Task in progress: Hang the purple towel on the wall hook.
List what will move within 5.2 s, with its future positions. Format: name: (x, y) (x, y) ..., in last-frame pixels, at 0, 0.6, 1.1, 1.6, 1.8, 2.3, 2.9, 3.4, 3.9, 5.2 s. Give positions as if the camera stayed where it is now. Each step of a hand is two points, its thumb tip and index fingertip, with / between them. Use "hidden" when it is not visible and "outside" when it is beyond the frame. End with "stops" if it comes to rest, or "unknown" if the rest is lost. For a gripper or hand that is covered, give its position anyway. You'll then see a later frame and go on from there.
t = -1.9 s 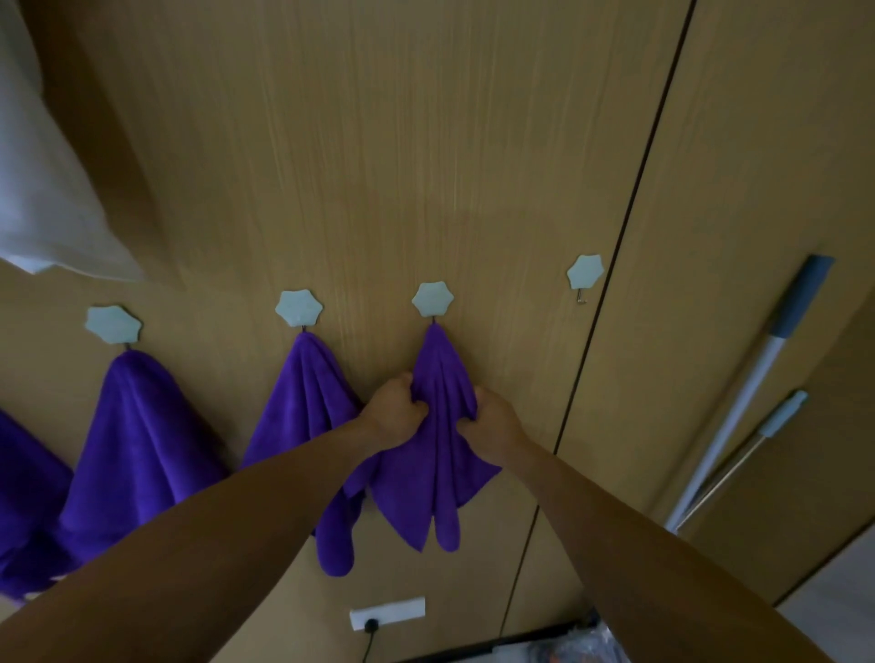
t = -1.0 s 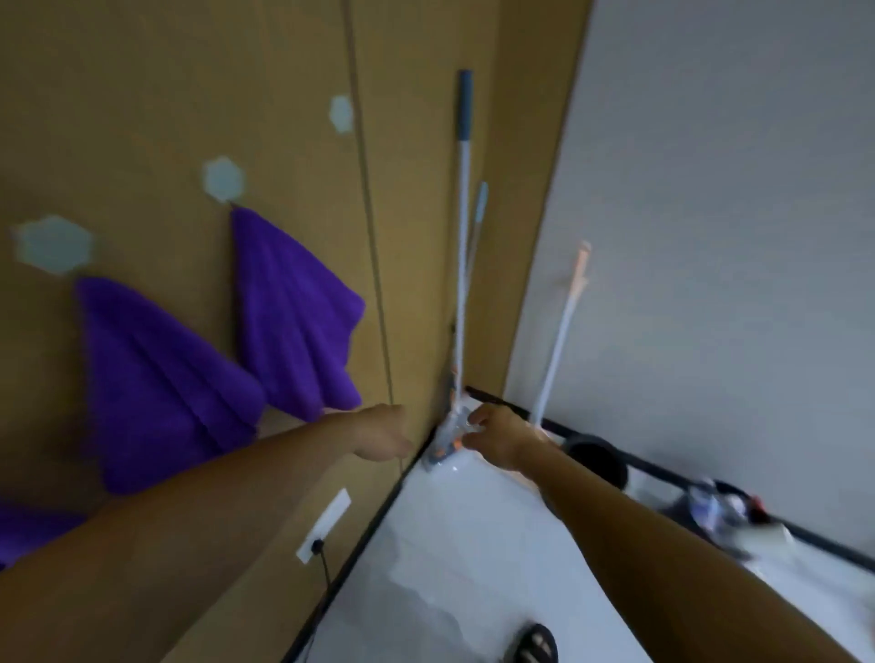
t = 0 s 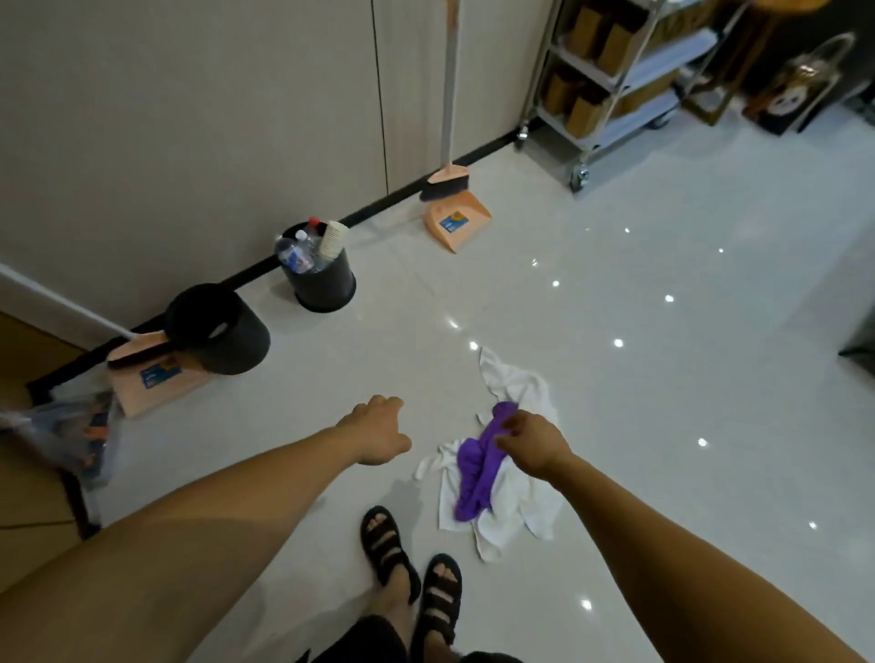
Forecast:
purple towel: (481, 462) (481, 462) (489, 454) (498, 436) (507, 423) (486, 366) (532, 300) (481, 339) (471, 245) (509, 287)
left hand: (406, 438)/(395, 398) (440, 461)/(428, 445) (457, 480)/(447, 468) (474, 456)/(465, 437) (495, 428)/(486, 396) (502, 310)/(523, 314) (533, 109)/(529, 144) outside (482, 117)/(495, 72) (492, 103)/(520, 56)
right hand: (498, 443)/(502, 433) (490, 472)/(494, 473) (473, 481)/(486, 488) (503, 452)/(507, 458) (535, 406)/(531, 414) (543, 288)/(537, 268) (589, 92)/(554, 122) (654, 19)/(498, 140) (530, 114)/(500, 160) outside

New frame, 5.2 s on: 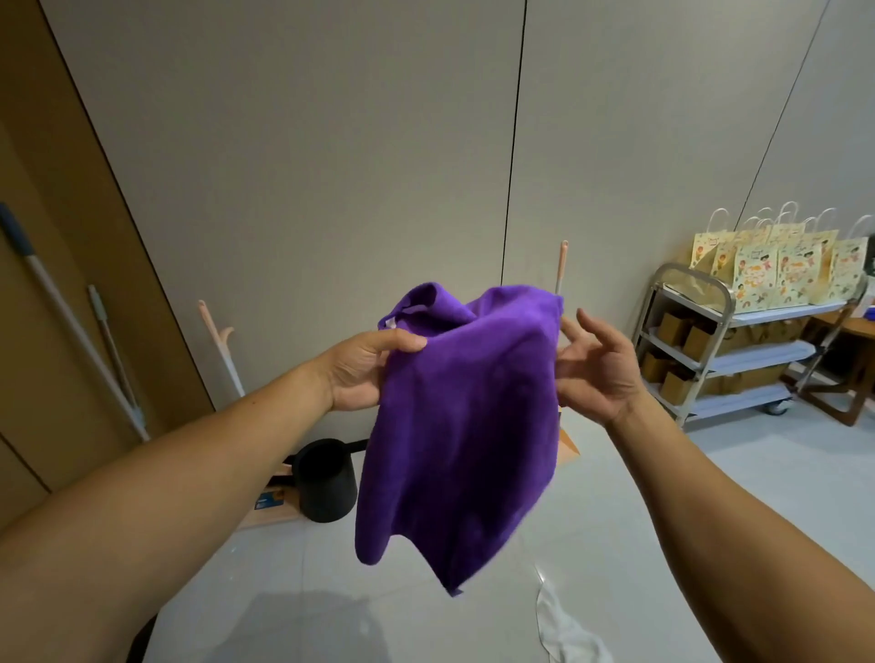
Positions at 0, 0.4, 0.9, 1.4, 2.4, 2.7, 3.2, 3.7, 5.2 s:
purple towel: (465, 424) (456, 453) (467, 473) (400, 449) (200, 394) (184, 355) (157, 311) (114, 332) outside
left hand: (429, 346)/(452, 338) (416, 357)/(421, 355) (398, 377)/(404, 370) (308, 374)/(313, 383) (67, 368)/(71, 371) (35, 348)/(41, 339) (14, 308)/(18, 308) outside outside
right hand: (558, 319)/(531, 316) (516, 385)/(488, 396) (531, 387)/(521, 380) (455, 398)/(453, 374) (287, 321)/(282, 315) (239, 307)/(242, 296) (190, 251)/(190, 262) (152, 280)/(137, 271) outside

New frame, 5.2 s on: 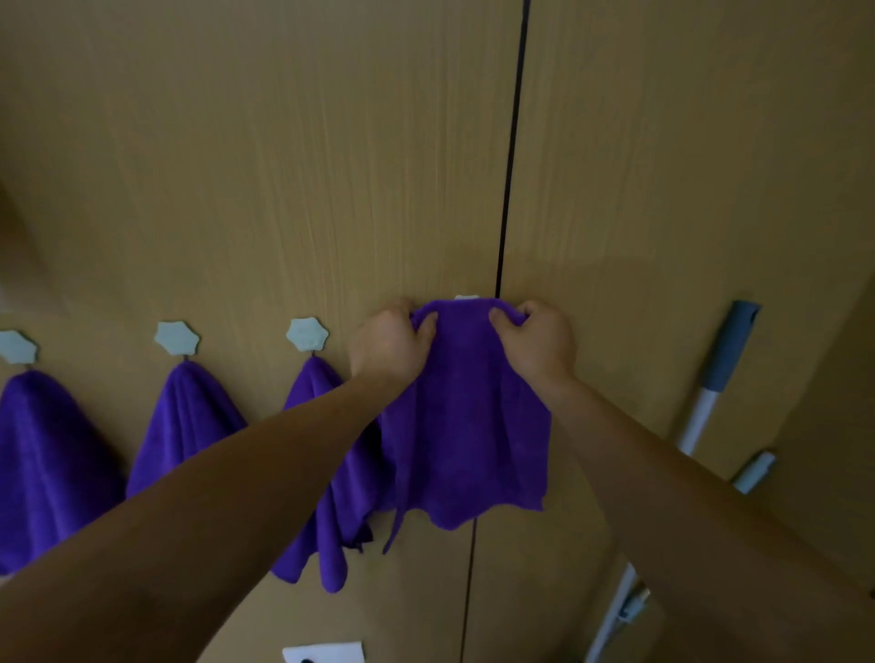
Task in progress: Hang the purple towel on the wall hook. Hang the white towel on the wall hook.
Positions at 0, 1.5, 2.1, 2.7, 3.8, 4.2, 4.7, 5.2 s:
purple towel: (465, 417) (471, 472) (454, 458) outside stops
left hand: (429, 310)/(416, 317) (434, 425)/(454, 410) (369, 592)/(353, 551) outside unknown
right hand: (494, 308)/(503, 330) (482, 436)/(473, 403) (421, 580)/(427, 568) outside unknown

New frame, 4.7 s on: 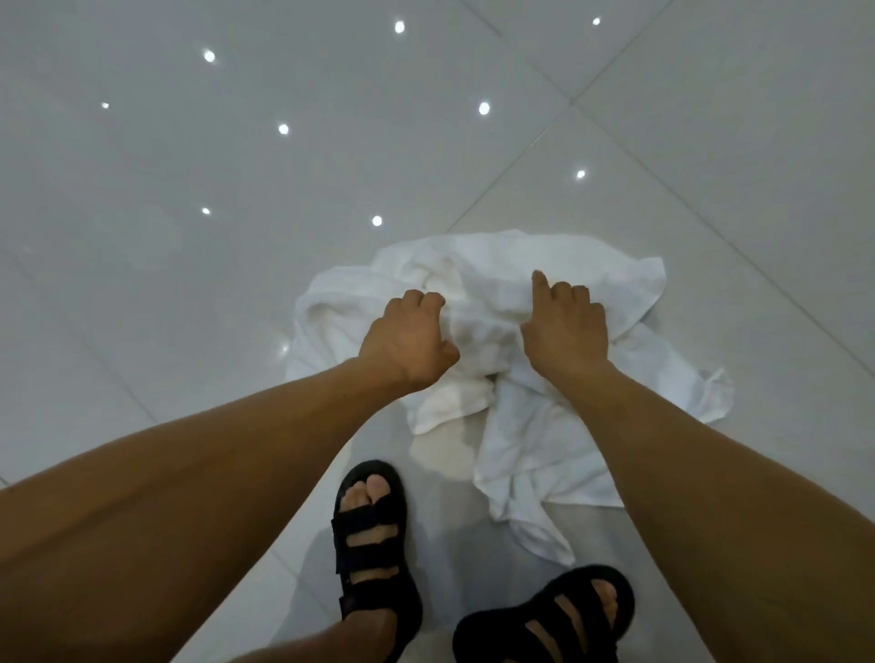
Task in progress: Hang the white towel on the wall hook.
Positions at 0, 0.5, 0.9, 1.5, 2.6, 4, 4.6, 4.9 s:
white towel: (506, 284) (506, 284) (504, 284) (777, 254) hidden hidden hidden hidden
left hand: (448, 340)/(435, 299) (457, 329)/(445, 279) (456, 317)/(444, 265) unknown
right hand: (536, 323)/(544, 285) (570, 335)/(569, 299) (564, 273)/(569, 281) unknown

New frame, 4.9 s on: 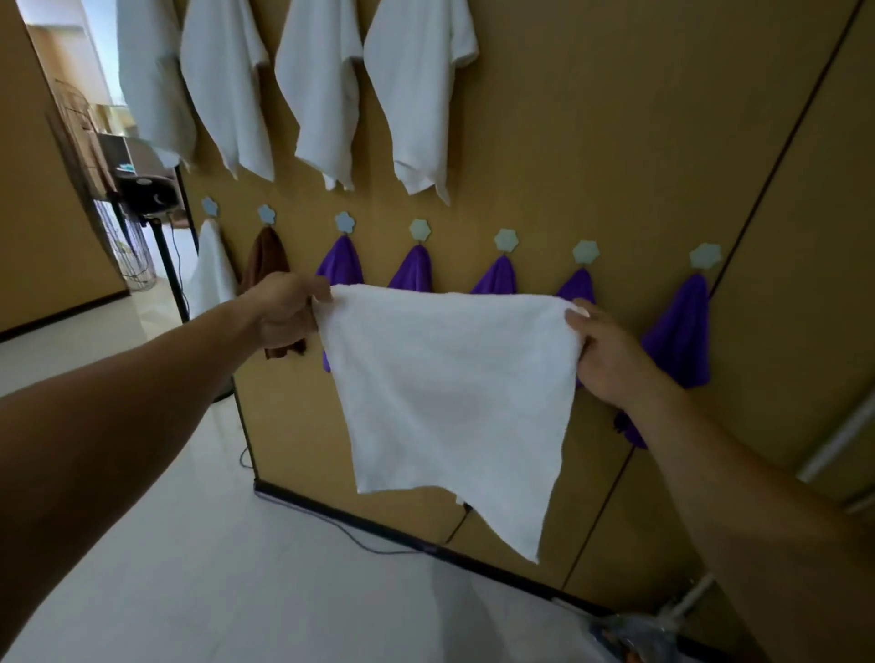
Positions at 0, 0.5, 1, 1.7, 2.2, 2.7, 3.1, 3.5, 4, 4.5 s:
white towel: (451, 394) (460, 432) (459, 429) (460, 404) (482, 344) (528, 219) (519, 107) (534, 56) (533, 64) (531, 68)
left hand: (331, 304)/(339, 297) (334, 343)/(352, 343) (372, 323)/(376, 322) (384, 303)/(371, 303) (415, 212)/(425, 209) (525, 99)/(509, 118) outside outside outside outside
right hand: (558, 319)/(543, 323) (592, 357)/(589, 344) (617, 351)/(616, 342) (598, 341)/(611, 335) (572, 249)/(580, 247) (583, 112)/(602, 109) outside outside outside outside

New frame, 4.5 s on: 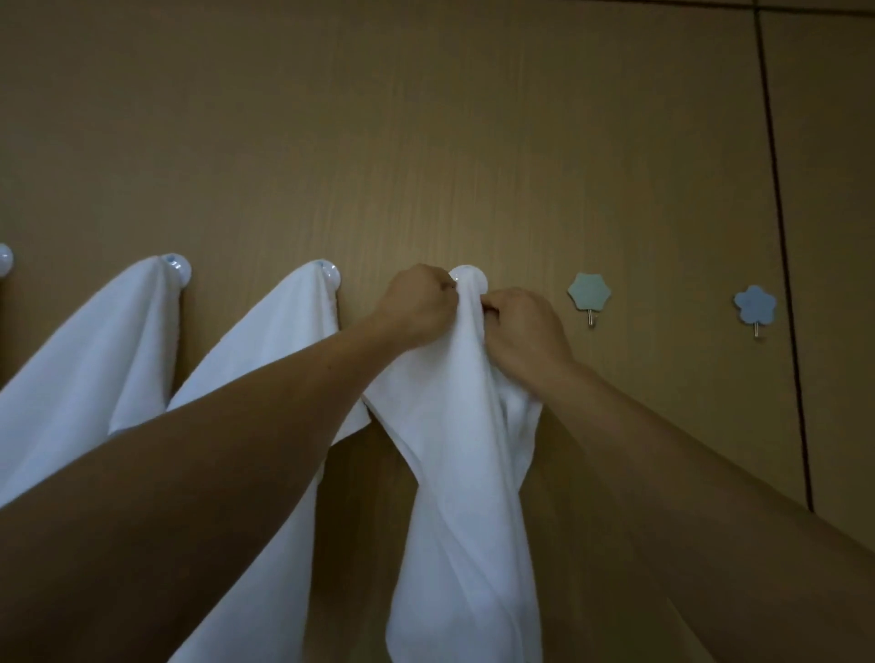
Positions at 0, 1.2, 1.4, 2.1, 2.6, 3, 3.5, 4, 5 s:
white towel: (462, 465) (438, 501) (456, 484) (469, 594) hidden hidden hidden hidden hidden
left hand: (449, 286)/(449, 312) (481, 443)/(447, 422) (457, 497)/(416, 478) unknown
right hand: (488, 305)/(488, 334) (500, 387)/(503, 438) (512, 448)/(517, 503) outside unknown

